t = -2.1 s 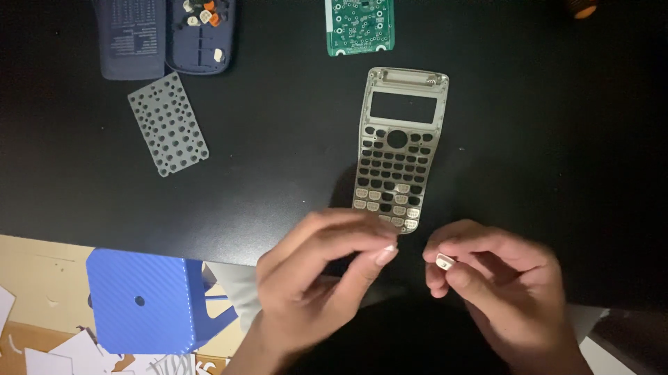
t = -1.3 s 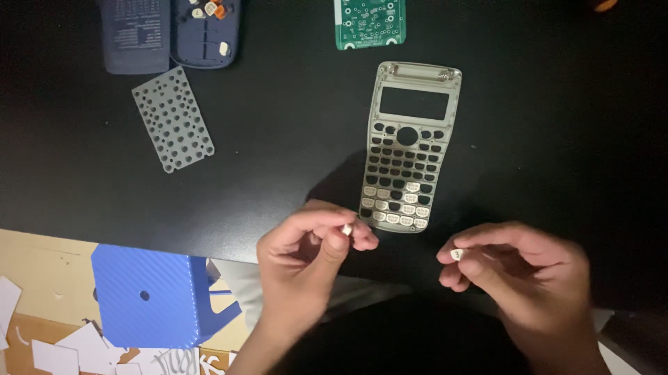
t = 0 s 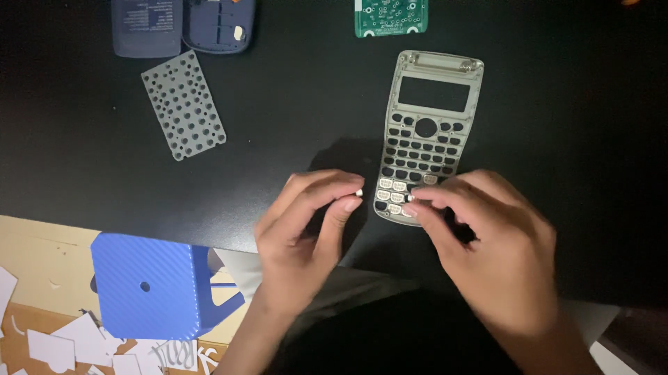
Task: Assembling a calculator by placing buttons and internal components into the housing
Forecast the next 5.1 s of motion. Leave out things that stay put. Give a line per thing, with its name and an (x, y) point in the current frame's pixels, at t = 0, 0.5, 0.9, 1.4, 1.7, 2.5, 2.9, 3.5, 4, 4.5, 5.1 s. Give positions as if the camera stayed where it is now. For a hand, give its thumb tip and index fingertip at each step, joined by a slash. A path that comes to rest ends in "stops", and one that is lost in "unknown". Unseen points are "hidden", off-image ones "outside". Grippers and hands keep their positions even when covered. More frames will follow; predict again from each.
white calculator key: (359, 193) hidden hidden hidden (420, 187) (417, 189) (404, 185) stops
white calculator key: (239, 33) (239, 33) (239, 33) (239, 33) (239, 33) (239, 33) (239, 33) (239, 33) (239, 33) (235, 26) (287, 43)
left hand: (351, 195)/(358, 188) (410, 201)/(420, 181) (426, 203)/(424, 170) (426, 217)/(422, 191) (405, 201)/(397, 174) (417, 192)/(407, 187) (396, 183)/(389, 179) (386, 180)/(387, 182) (386, 182)/(379, 164) (221, 48)/(231, 26) (223, 37)/(243, 17)
right hand: (410, 204)/(417, 197) (485, 192)/(485, 188) (498, 198)/(499, 195) (501, 197)/(500, 197) (494, 208)/(492, 193) (501, 190)/(497, 194) (499, 190)/(496, 196) (497, 193)/(496, 197) (499, 193)/(495, 197) (492, 201)/(486, 192) (491, 199)/(493, 191)

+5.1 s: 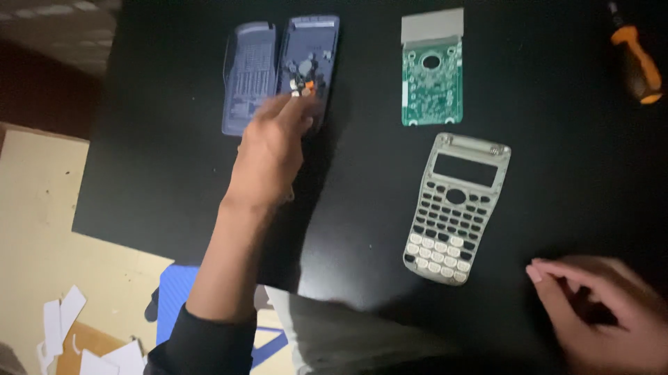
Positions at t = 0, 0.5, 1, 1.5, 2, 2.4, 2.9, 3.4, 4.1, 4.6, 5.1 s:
white calculator key: (350, 131) (382, 142) (394, 144) (391, 179) (405, 201) (414, 260) (429, 257) (443, 254) (436, 256) stops
grey calculator front housing: (455, 208) (455, 208) (455, 208) (455, 208) (455, 208) (455, 208) (455, 208) (469, 194) (456, 194) stops
left hand: (300, 124)/(317, 110) (321, 171)/(323, 159) (392, 151)/(395, 135) (402, 194)/(379, 169) (403, 207)/(405, 201) (411, 263)/(413, 252) (404, 266)/(412, 262) (446, 265)/(438, 239) (313, 95)/(309, 85) (312, 97)/(313, 91) (316, 97)/(315, 88)
right hand: (530, 267)/(531, 260) (531, 266)/(533, 260) (531, 262)/(532, 261) (532, 265)/(533, 265) (530, 265)/(532, 262) (532, 263)/(531, 262) (531, 269)/(531, 263) (505, 235)/(505, 211) (497, 235)/(503, 213) (496, 232)/(497, 218) (502, 229)/(501, 222)

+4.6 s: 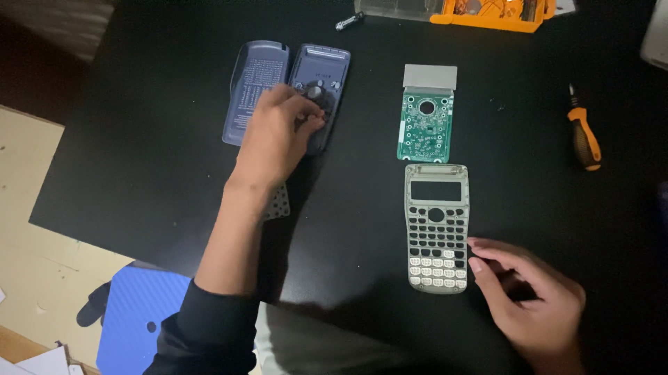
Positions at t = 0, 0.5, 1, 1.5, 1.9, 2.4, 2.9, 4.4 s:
orange calculator key: hidden hidden hidden hidden (478, 299) (463, 280) (452, 264) (425, 253)
orange calculator key: hidden hidden hidden hidden (482, 301) (435, 276) (398, 255) (391, 255)
left hand: (317, 121)/(318, 115) (318, 121)/(319, 112) (317, 117)/(321, 106) (319, 113)/(317, 110) (471, 309)/(473, 304) (469, 330)/(474, 317) (396, 261)/(402, 249) (395, 258)/(398, 247)
right hand: (470, 265)/(472, 252) (476, 262)/(476, 256) (481, 265)/(480, 257) (487, 264)/(484, 257) (494, 302)/(489, 278) (474, 326)/(468, 307) (458, 261)/(453, 261) (429, 251)/(429, 249)

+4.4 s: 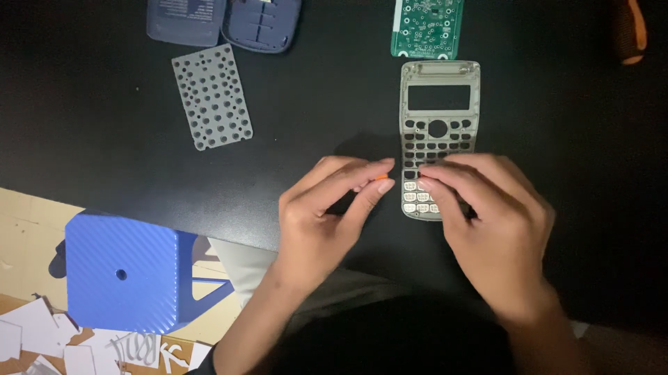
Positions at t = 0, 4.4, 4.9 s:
orange calculator key: (381, 177) (411, 180) (411, 180)
white calculator key: hidden outside (323, 26)
left hand: (386, 182)/(389, 168) outside (279, 27)/(295, 31)

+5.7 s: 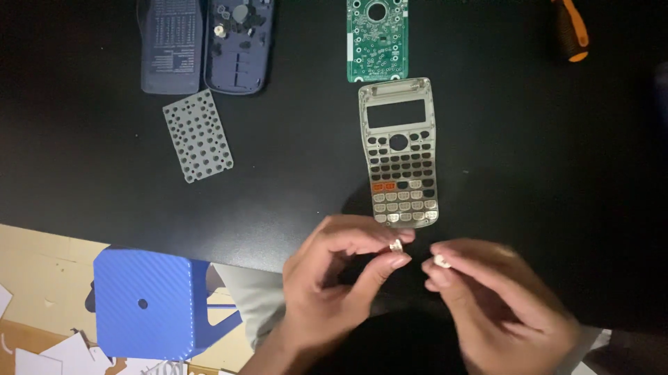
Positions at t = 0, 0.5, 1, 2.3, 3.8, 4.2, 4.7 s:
white calculator key: (441, 260) (470, 219) (449, 186) (438, 180) (429, 192) hidden hidden
white calculator key: (397, 246) (367, 242) (354, 211) (358, 210) (362, 205) (385, 209) (410, 212)
left hand: (403, 256)/(385, 249) (371, 246)/(365, 247) (351, 222)/(353, 220) (355, 217)/(354, 216) (356, 213)/(359, 211) (380, 225)/(374, 222) (405, 219)/(400, 215)
right hand: (435, 266)/(438, 251) (462, 227)/(483, 211) (452, 190)/(450, 181) (437, 187)/(439, 172) (433, 201)/(430, 185) (417, 230)/(408, 216) (420, 227)/(410, 215)

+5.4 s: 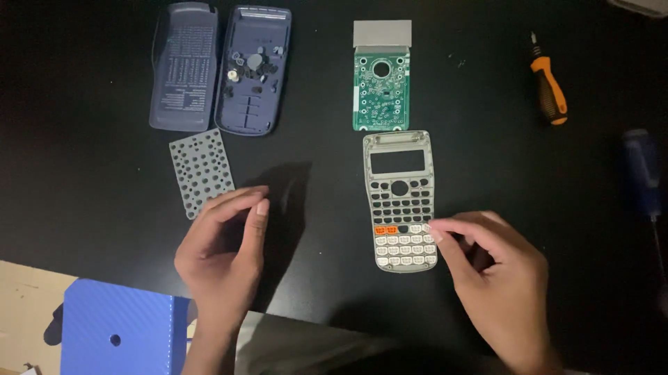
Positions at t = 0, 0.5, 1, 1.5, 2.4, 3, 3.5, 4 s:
left hand: (264, 202)/(266, 200) (401, 249)/(401, 243) (404, 244)/(396, 247) (407, 239)/(397, 238) (405, 245)/(400, 248) (235, 102)/(237, 76) (229, 80)/(229, 74) (234, 81)/(231, 76)
right hand: (436, 231)/(431, 226) (433, 227)/(432, 223) (450, 229)/(443, 226) stops

